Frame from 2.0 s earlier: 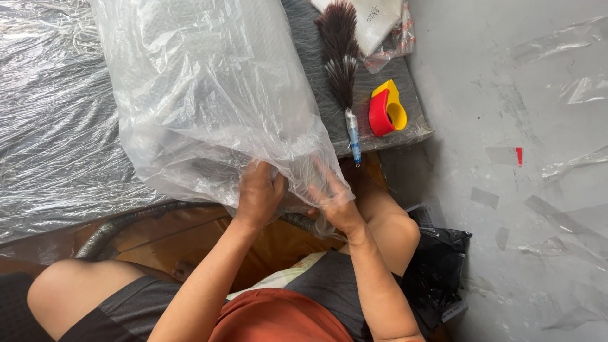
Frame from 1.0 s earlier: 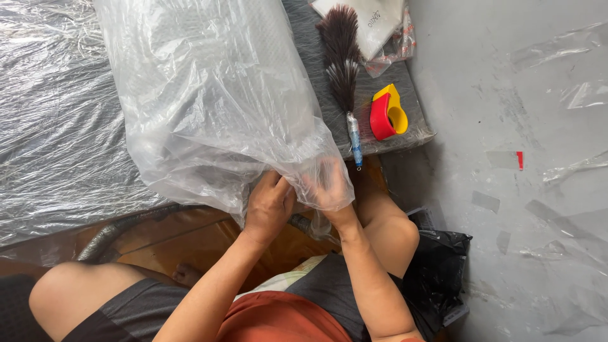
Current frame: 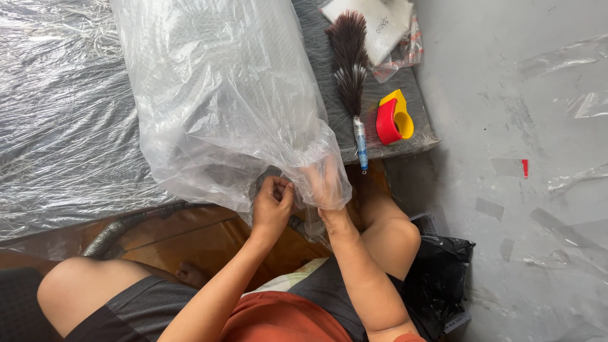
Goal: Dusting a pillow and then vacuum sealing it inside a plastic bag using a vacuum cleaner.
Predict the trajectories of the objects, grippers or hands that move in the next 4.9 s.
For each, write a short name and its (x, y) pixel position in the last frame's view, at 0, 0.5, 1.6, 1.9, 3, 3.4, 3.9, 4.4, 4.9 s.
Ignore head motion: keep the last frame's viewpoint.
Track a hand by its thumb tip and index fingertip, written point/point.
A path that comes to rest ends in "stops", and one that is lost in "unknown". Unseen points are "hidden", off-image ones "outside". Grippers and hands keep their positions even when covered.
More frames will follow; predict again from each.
clear plastic bag with white pillow: (230, 95) (234, 95) (226, 97) (227, 96) (225, 114) (223, 109) (229, 113) (225, 112) (224, 117)
vacuum cleaner hose: (163, 211) (167, 211) (162, 211) (162, 210) (139, 223) (139, 223) (140, 222) (141, 223) (131, 225)
left hand: (290, 186)/(288, 188) (298, 189)/(296, 172) (307, 181)/(296, 163) (303, 187)/(299, 165) (206, 210)/(201, 198) (199, 181)/(185, 150) (205, 214)/(178, 197) (174, 189)/(172, 176) (191, 272)/(199, 264)
right hand: (291, 167)/(312, 148) (307, 169)/(308, 155) (398, 179)/(381, 178) (307, 146)/(324, 141) (290, 171)/(295, 169) (289, 180)/(294, 169) (289, 184)/(293, 170) (289, 186)/(294, 172) (292, 185)/(290, 179)

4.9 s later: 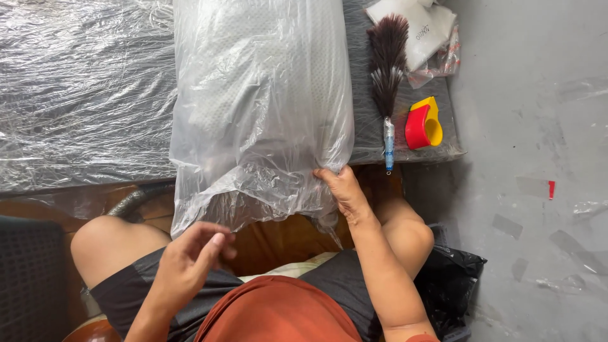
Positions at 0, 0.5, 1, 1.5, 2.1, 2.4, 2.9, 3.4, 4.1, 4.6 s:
clear plastic bag with white pillow: (262, 97) (260, 96) (256, 98) (257, 101) (264, 90) (264, 79) (260, 63) (258, 59) (256, 55) (240, 49)
vacuum cleaner hose: (161, 188) (162, 186) (159, 190) (135, 199) (174, 189) (179, 185) (175, 189) (161, 193) (147, 192) (107, 222)
left hand: (219, 238)/(225, 233) (284, 191)/(288, 186) (303, 204)/(302, 204) (202, 181)/(150, 179) (262, 187)/(256, 175) (253, 159)/(248, 163) (282, 177)/(273, 172) (268, 193)/(262, 196) (264, 192)/(252, 188) (269, 203)/(252, 184)
right hand: (318, 172)/(315, 167) (309, 172)/(314, 162) (291, 172)/(304, 159) (291, 180)/(301, 163) (294, 179)/(298, 169) (292, 175)/(297, 166) (268, 170)/(283, 156) (240, 179)/(263, 158) (243, 171)/(259, 154) (246, 169)/(251, 169)

